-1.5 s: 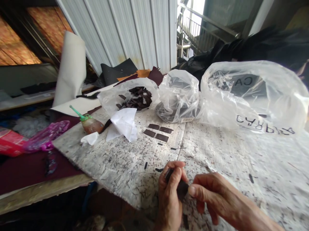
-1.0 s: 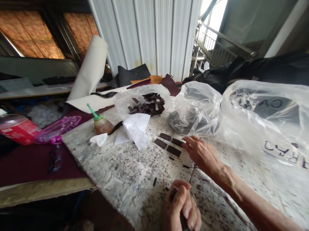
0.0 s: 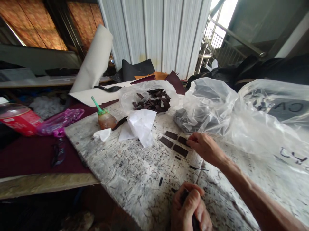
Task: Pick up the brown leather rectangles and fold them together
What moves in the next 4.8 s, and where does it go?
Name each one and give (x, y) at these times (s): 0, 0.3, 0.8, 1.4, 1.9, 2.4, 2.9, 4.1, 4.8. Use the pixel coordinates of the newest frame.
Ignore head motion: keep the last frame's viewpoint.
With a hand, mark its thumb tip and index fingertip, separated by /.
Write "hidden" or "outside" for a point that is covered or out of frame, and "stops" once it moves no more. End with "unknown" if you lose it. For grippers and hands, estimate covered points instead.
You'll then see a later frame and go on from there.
stack of brown leather rectangles: (190, 209) (196, 217) (206, 230) outside outside outside outside outside outside
brown leather rectangle: (183, 141) (192, 156) (224, 220) outside outside outside outside outside hidden
left hand: (193, 192)/(200, 194) (196, 190)/(201, 193) (217, 213)/outside outside outside outside outside outside (191, 202)/(193, 202)
right hand: (188, 142)/(190, 146) (198, 158)/(202, 165) outside outside outside outside outside outside (189, 154)/(185, 152)

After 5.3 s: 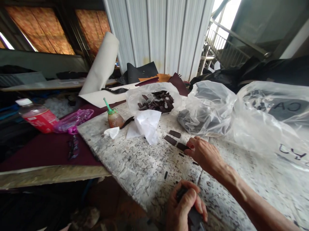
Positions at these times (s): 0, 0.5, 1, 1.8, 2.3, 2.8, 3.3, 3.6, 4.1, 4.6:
stack of brown leather rectangles: (191, 209) (192, 211) (192, 205) (196, 208) (202, 216) (218, 230) outside (224, 230) (221, 225) (215, 224)
brown leather rectangle: (182, 147) (182, 146) (182, 147) (187, 169) (221, 208) (232, 214) (230, 216) (237, 219) outside (240, 230)
left hand: (192, 189)/(196, 193) (193, 190)/(195, 192) (195, 187)/(198, 192) (199, 189)/(201, 197) (217, 202)/(213, 214) (223, 206)/(219, 221) (227, 211)/(224, 227) (247, 224)/outside (243, 219)/outside (238, 220)/outside
right hand: (188, 149)/(189, 149) (186, 150)/(189, 149) (190, 148)/(189, 148) (191, 173)/(197, 173) (241, 214)/(235, 216) outside outside outside outside outside

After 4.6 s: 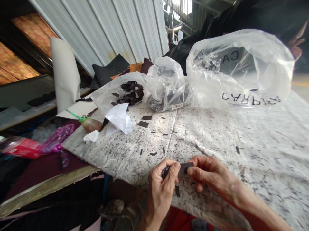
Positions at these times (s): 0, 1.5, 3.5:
stack of brown leather rectangles: (166, 172) (162, 188) (163, 191)
brown leather rectangle: (185, 169) (178, 168) hidden
left hand: (179, 163)/(180, 173) (160, 165)/(170, 169) (162, 165)/(163, 164)
right hand: (188, 171)/(191, 175) (184, 163)/(187, 173) (181, 190)/(187, 193)

